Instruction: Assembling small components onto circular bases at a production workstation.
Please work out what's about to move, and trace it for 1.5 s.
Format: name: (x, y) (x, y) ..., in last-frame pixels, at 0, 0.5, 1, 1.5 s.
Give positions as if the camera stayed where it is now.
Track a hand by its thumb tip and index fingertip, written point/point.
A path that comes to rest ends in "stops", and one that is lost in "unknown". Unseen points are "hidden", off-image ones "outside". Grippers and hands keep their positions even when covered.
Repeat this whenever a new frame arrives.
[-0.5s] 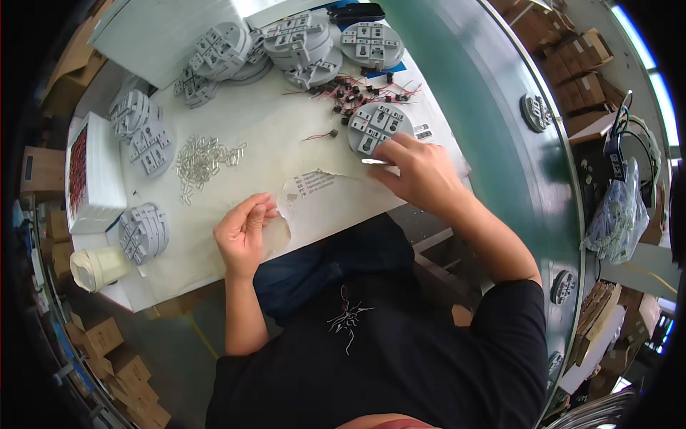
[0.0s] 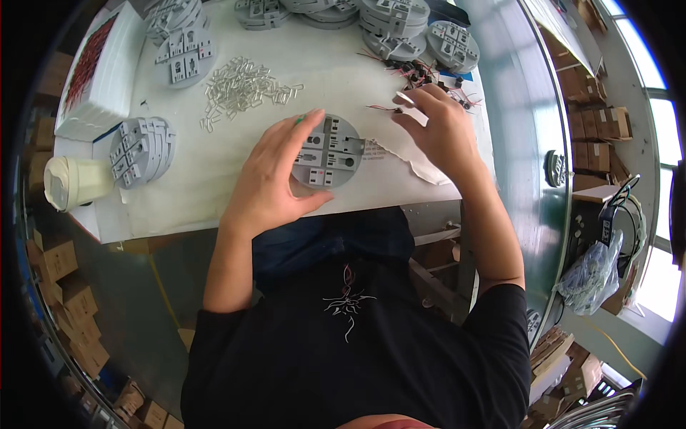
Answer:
small black component with red and black wires: (398, 110) (378, 137) (367, 160) (370, 166)
metal tweezers: (406, 100) (425, 146) (425, 170) (427, 156)
left hand: (327, 192)/(321, 114) (354, 167)/(338, 107) (354, 168)/(354, 161) (354, 172)/(360, 172)
right hand: (394, 123)/(391, 111) (385, 145)/(380, 126) (370, 167)/(364, 150) (366, 177)/(364, 155)

